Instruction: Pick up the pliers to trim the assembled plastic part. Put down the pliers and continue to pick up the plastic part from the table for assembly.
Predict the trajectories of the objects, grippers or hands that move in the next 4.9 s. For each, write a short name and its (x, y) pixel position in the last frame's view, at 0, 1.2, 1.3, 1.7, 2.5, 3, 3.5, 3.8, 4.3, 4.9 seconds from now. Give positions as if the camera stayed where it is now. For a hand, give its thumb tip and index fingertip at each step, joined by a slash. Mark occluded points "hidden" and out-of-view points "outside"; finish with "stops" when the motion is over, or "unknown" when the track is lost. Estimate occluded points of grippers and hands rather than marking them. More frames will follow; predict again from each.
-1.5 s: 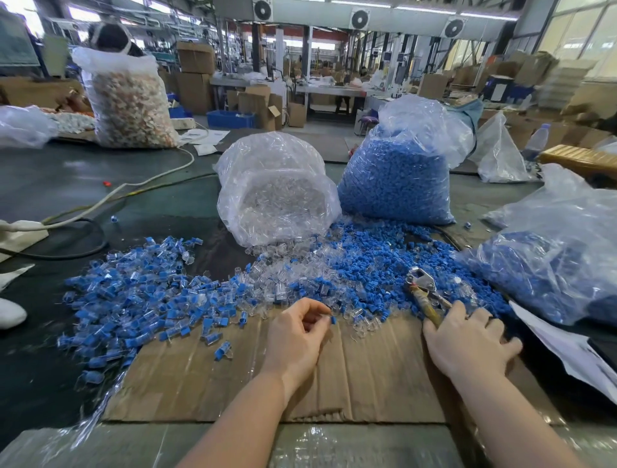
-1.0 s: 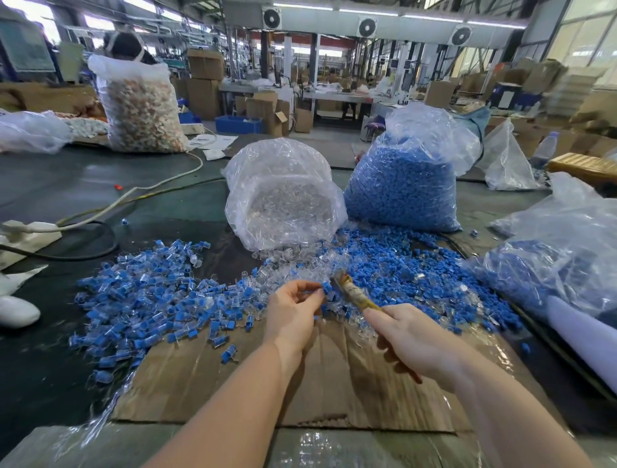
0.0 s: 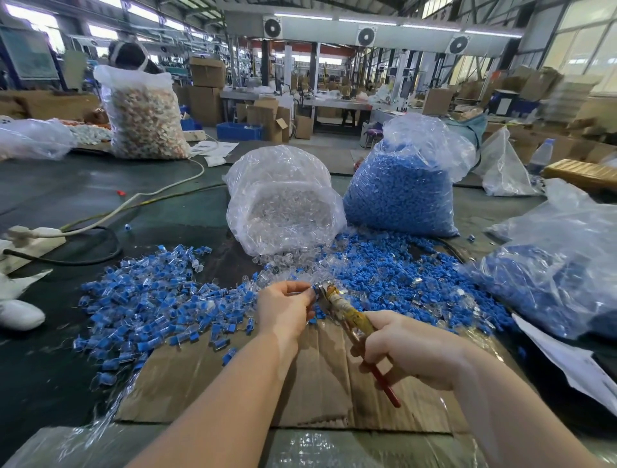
pliers with yellow and red handles: (357, 328) (434, 325) (434, 325) (446, 328) stops
left hand: (309, 291)/(311, 285) (282, 299)/(284, 285) (308, 305)/(311, 295) (377, 342)/(376, 320) (337, 332)/(341, 315) (326, 315)/(335, 296) (329, 323)/(335, 313) (330, 323)/(334, 318) (336, 329)/(343, 326) (335, 325)/(338, 321)
right hand: (364, 357)/(353, 344) (417, 326)/(447, 302) (415, 325)/(445, 302) (392, 317)/(377, 313) (353, 317)/(347, 313) (361, 320)/(352, 305) (343, 325)/(347, 330) (341, 330)/(347, 337) (339, 333)/(348, 341) (329, 333)/(336, 324)

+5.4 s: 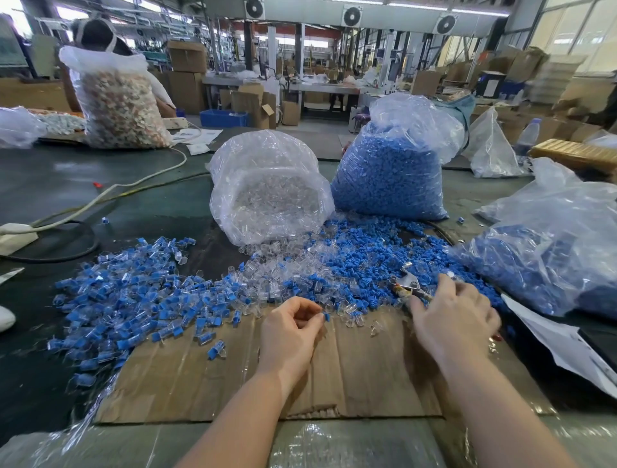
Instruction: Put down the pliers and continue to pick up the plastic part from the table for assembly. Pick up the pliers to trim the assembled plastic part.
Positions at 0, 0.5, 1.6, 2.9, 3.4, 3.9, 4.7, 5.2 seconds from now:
pliers with yellow and red handles: (424, 301) (424, 305) (349, 316) (358, 301) (424, 301) (438, 308) stops
small blue and clear plastic part: (325, 316) (324, 314) (308, 280) (284, 280) hidden hidden hidden hidden
left hand: (321, 315)/(324, 312) (321, 316)/(324, 310) (303, 284)/(302, 280) (280, 282)/(283, 278) (257, 290)/(261, 274) (309, 303)/(309, 289) (309, 304)/(307, 285) (325, 304)/(328, 295)
right hand: (411, 291)/(443, 275) (411, 312)/(445, 295) (350, 317)/(352, 333) (343, 323)/(341, 315) (406, 305)/(434, 283) (395, 287)/(388, 274) (369, 276)/(363, 277) (367, 296)/(362, 285)

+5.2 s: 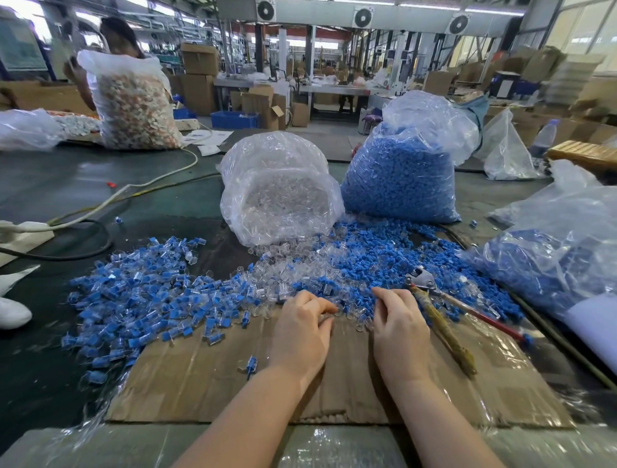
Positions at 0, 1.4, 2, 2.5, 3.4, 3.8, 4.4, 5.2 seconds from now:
pliers with yellow and red handles: (451, 315) (451, 315) (451, 315) (451, 315) (451, 315) (451, 315) (442, 309) (359, 316)
small blue and clear plastic part: hidden (331, 312) (336, 312) (333, 313) (334, 314) (331, 312) (332, 312) (315, 285)
left hand: (334, 308)/(338, 298) (331, 310)/(334, 308) (331, 316)/(335, 310) (326, 313)/(335, 306) (330, 316)/(337, 307) (332, 316)/(339, 308) (328, 314)/(335, 308) (309, 289)/(311, 283)
right hand: (377, 300)/(372, 289) (357, 309)/(357, 307) (343, 318)/(352, 325) (358, 308)/(361, 306) (331, 318)/(321, 302) (331, 313)/(326, 305) (429, 314)/(471, 298) (352, 318)/(361, 335)

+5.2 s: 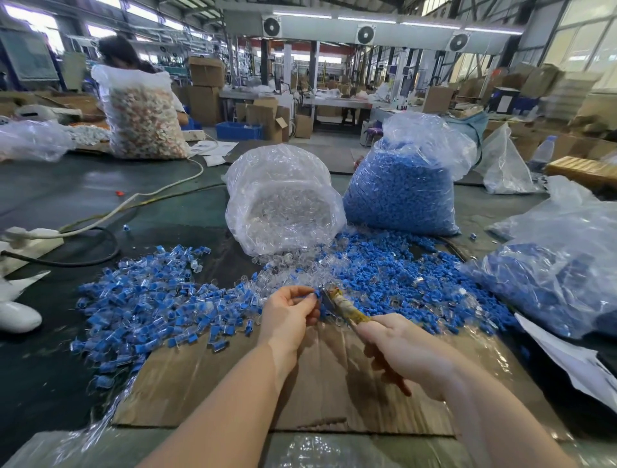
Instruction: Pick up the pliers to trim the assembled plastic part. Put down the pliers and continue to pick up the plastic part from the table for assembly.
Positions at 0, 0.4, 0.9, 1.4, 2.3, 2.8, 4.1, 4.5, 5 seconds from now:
pliers with yellow and red handles: (361, 325) (353, 329) (355, 328) (356, 327) (444, 318) (436, 317) (447, 326) stops
left hand: (312, 299)/(314, 292) (303, 294)/(306, 289) (303, 293)/(307, 288) (306, 290)/(309, 285) (248, 292)/(252, 276) (331, 313)/(337, 304) (340, 325)/(343, 314) (334, 317)/(341, 306) (341, 326)/(339, 311)
right hand: (354, 327)/(362, 344) (362, 357)/(351, 348) (366, 358)/(332, 338) (355, 344)/(354, 349) (426, 322)/(451, 296) (416, 319)/(437, 290) (369, 306)/(368, 304) (365, 304)/(367, 303) (367, 306)/(363, 300)

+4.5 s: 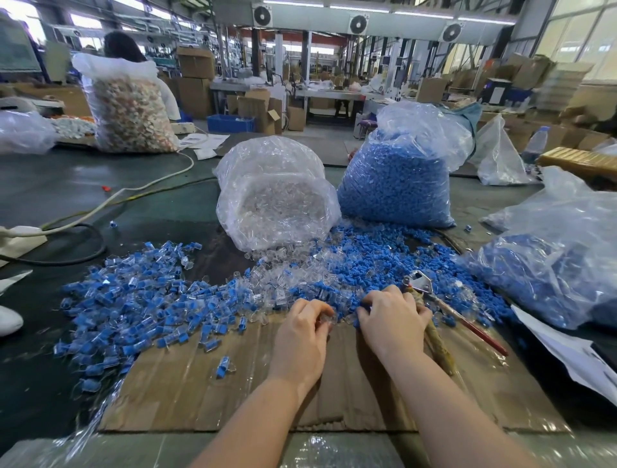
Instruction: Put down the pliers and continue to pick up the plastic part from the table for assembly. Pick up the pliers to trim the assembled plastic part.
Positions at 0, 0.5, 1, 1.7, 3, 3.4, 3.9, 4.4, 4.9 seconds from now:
pliers with yellow and red handles: (444, 319) (444, 319) (444, 319) (444, 319) (433, 311) (425, 299) (344, 322) (336, 328) (337, 331)
small blue and clear plastic part: hidden hidden (335, 310) (333, 321) (331, 321) (324, 312) (302, 285) (296, 288) (299, 291)
left hand: (329, 313)/(336, 302) (337, 322)/(334, 307) (324, 314)/(330, 301) (326, 318)/(333, 316) (328, 317)/(333, 315) (322, 309)/(324, 306) (296, 284)/(297, 283) (288, 287)/(290, 285) (293, 289)/(295, 286)
right hand: (361, 299)/(363, 297) (363, 300)/(359, 295) (344, 308)/(343, 303) (337, 324)/(344, 332) (418, 311)/(456, 298) (419, 301)/(437, 309) (342, 318)/(347, 337) (338, 343)/(335, 345) (320, 331)/(323, 336)

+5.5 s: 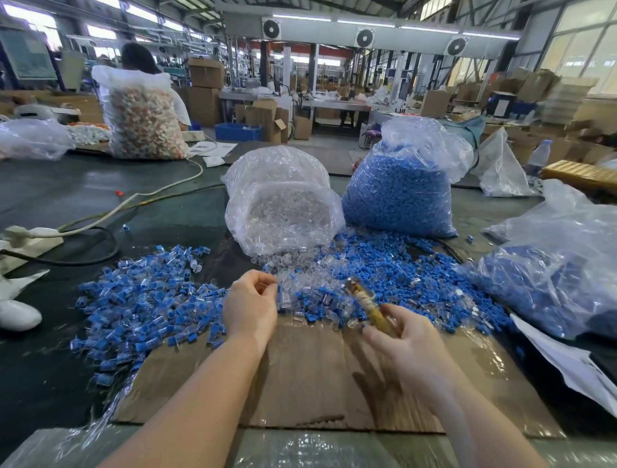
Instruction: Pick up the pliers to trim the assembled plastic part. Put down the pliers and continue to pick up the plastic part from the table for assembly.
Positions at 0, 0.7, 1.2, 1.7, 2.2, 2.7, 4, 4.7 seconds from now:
pliers with yellow and red handles: (378, 318) (446, 334) (457, 341) stops
left hand: (271, 278)/(277, 278) (321, 308)/(327, 297) (308, 297)/(310, 291) (317, 311)/(320, 310) (338, 321)/(336, 317) (334, 318)/(337, 318) (324, 323)/(332, 315) (332, 328)/(335, 321)
right hand: (358, 327)/(367, 319) (426, 332)/(455, 306) (369, 316)/(368, 320) (347, 314)/(346, 311) (357, 325)/(351, 316) (347, 325)/(346, 322) (338, 331)/(338, 317) (333, 330)/(327, 320)

